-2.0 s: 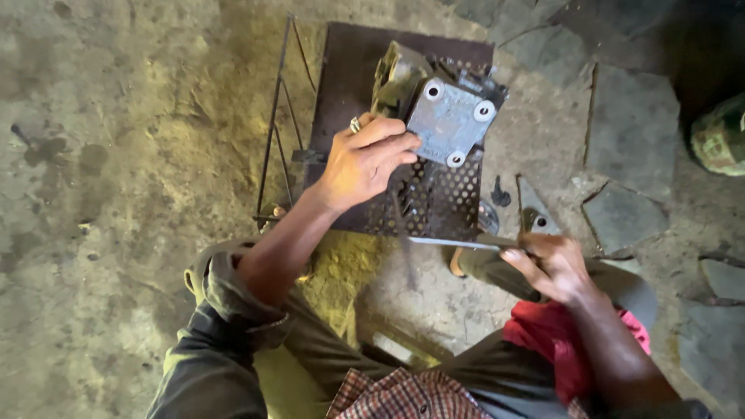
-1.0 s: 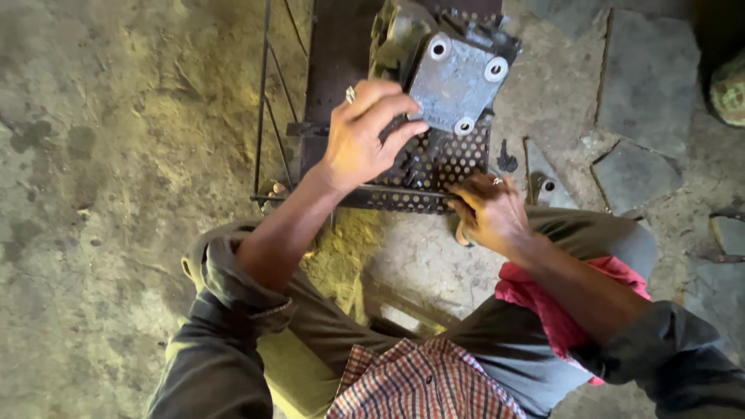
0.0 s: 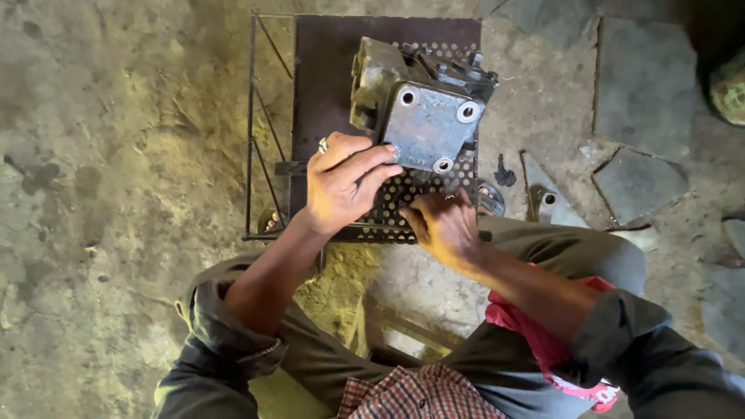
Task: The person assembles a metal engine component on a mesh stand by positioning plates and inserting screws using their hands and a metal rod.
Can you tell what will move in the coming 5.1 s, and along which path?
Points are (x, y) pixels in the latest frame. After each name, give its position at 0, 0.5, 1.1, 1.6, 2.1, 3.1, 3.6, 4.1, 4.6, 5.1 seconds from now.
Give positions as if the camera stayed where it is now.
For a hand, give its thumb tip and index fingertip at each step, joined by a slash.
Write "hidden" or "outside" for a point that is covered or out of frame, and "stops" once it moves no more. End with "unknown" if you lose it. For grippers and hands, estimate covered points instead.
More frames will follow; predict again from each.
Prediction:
steel hex bolt: (417, 207) (454, 183) (461, 108) (459, 105) (456, 110) (458, 97) (443, 103) (436, 106) stops
steel hex bolt: (391, 152) (386, 151) (384, 147) (384, 146) (385, 156) hidden hidden hidden (363, 149) (363, 149)
left hand: (399, 167)/(390, 153) (391, 162)/(388, 149) (390, 160)/(386, 146) (390, 161)/(386, 145) (391, 168)/(385, 154) (458, 123)/(436, 111) (397, 114)/(414, 96) (413, 109)/(406, 105) (379, 193)/(371, 188) (376, 202)/(368, 184)
right hand: (404, 212)/(416, 212) (455, 195)/(468, 181) (458, 125)/(470, 109) (457, 119)/(469, 104) (449, 133)/(469, 107) (499, 126)/(517, 105) (515, 131)/(527, 114) (514, 134)/(521, 123) (496, 126)/(504, 125) (454, 186)/(458, 179)

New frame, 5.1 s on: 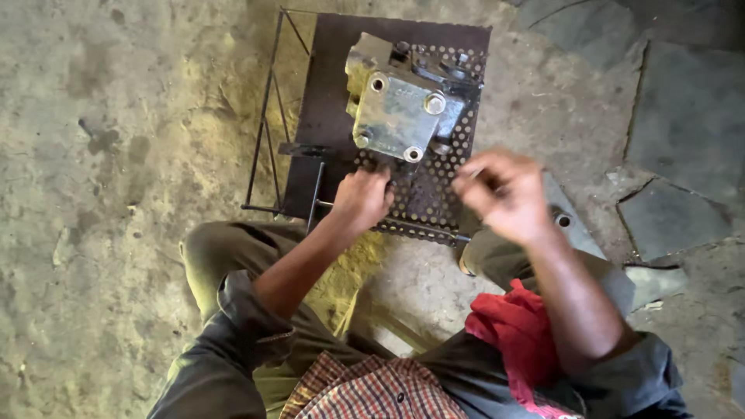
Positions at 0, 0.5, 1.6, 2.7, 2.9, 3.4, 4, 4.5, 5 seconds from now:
steel hex bolt: hidden (411, 186) (410, 136) (410, 136) (408, 138) (408, 143) (407, 140) (405, 144) (407, 151)
steel hex bolt: hidden hidden hidden (383, 75) (383, 76) (389, 86) stops
left hand: (391, 193)/(385, 175) (404, 200)/(405, 185) (386, 182)/(372, 166) (406, 104)/(393, 79) (400, 103)/(388, 77) (396, 101)/(383, 78) (391, 98)/(380, 78) (390, 98)/(379, 79) (388, 106)/(388, 86)
right hand: (460, 182)/(464, 175) (423, 193)/(422, 190) (418, 155)/(438, 146) (418, 166)/(424, 148) (416, 167)/(420, 150) (416, 170)/(423, 155) (416, 167)/(422, 153) (412, 171)/(420, 152) (414, 170)/(430, 162)

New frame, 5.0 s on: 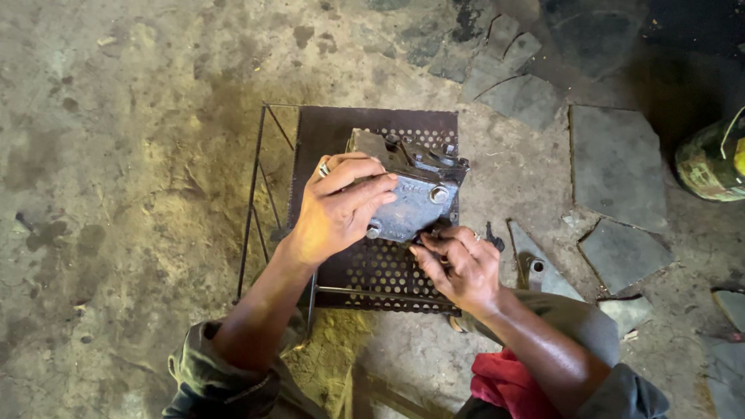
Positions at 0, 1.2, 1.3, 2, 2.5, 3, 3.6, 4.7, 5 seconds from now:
T-handle socket wrench: (388, 297) (388, 297) (388, 297) (391, 302) (393, 301) (394, 289) (665, 268) (532, 258) (486, 220)
steel hex bolt: (390, 182) (390, 188) (390, 189) (391, 195) (392, 197) (391, 188) (387, 174) stops
left hand: (392, 197)/(393, 182) (406, 200)/(384, 183) (404, 203)/(385, 184) (395, 216)/(397, 182) (392, 209)/(395, 189) (391, 204)/(390, 180) (383, 209)/(337, 131) (382, 204)/(366, 149) (382, 206)/(370, 154)
right hand: (414, 249)/(429, 241) (414, 283)/(417, 271) (415, 283)/(418, 272) (400, 315)/(398, 304) (401, 318)/(399, 299) (418, 304)/(416, 287) (574, 324)/(562, 316) (539, 289)/(538, 274) (516, 273)/(518, 285)

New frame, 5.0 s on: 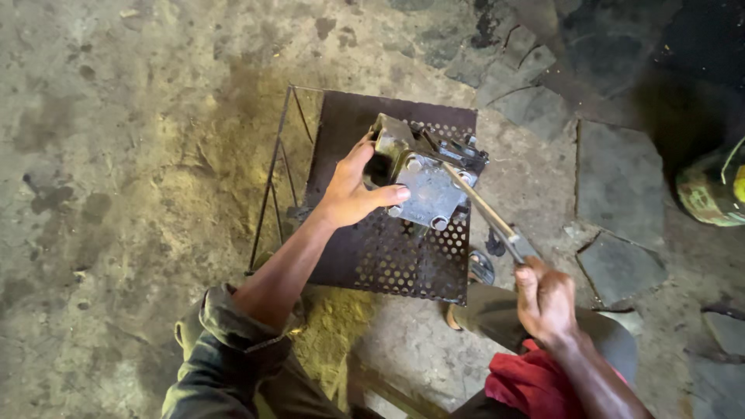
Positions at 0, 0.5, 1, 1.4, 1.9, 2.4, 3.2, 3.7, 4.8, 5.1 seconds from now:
T-handle socket wrench: (495, 221) (539, 351) (478, 261) (508, 262) (517, 317) (485, 241) (547, 297) (522, 299) (431, 289) (424, 289)
steel hex bolt: (414, 164) (414, 164) (414, 164) (414, 164) (414, 164) (414, 164) (414, 164) (414, 164) (423, 173) (422, 177)
left hand: (405, 193)/(396, 142) (407, 189)/(397, 144) (404, 183)/(396, 133) (404, 185)/(397, 140) (406, 185)/(399, 145) (406, 183)/(398, 140) (406, 185)/(400, 142) (404, 183)/(400, 142) (432, 185)/(415, 168) (428, 190)/(426, 162)
right hand: (522, 272)/(523, 285) (550, 305)/(540, 302) (518, 283)/(520, 288) (530, 281)/(530, 281) (520, 283)/(523, 281) (520, 273)/(521, 277) (535, 275)/(535, 271) (530, 279)/(531, 282) (460, 307)/(466, 317) (445, 307)/(454, 322)

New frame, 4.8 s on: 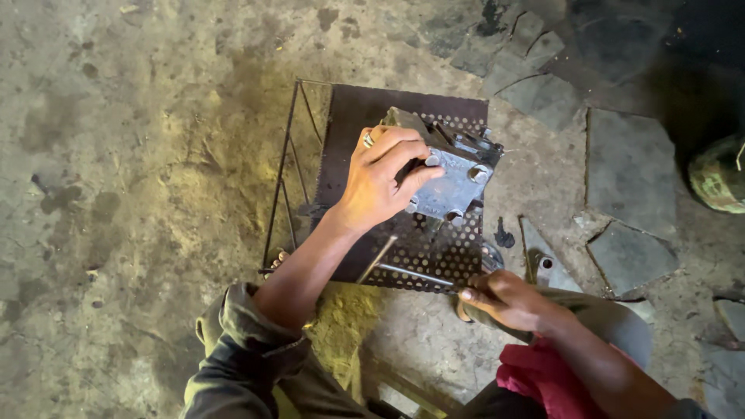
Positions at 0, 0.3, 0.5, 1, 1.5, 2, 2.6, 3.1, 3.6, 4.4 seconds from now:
T-handle socket wrench: (436, 279) (430, 279) (426, 274) (416, 264) stops
steel hex bolt: (478, 175) (478, 175) (478, 175) (478, 175) (478, 175) (478, 175) (478, 175) (496, 164) (488, 144) (491, 141)
left hand: (441, 173)/(424, 155) (436, 178)/(435, 149) (438, 180)/(430, 159) (426, 180)/(446, 161) (426, 183)/(434, 156) (427, 181)/(433, 157) (432, 179)/(432, 148) (428, 167)/(429, 144) (434, 177)/(425, 149) (432, 180)/(425, 155)
right hand: (465, 297)/(471, 307) (450, 296)/(460, 312) (444, 293)/(463, 308) (444, 284)/(433, 261) (452, 280)/(433, 259) (451, 278)/(432, 260) (479, 247)/(477, 245) (469, 201)/(482, 164) (472, 199)/(479, 166) (471, 200)/(476, 169)

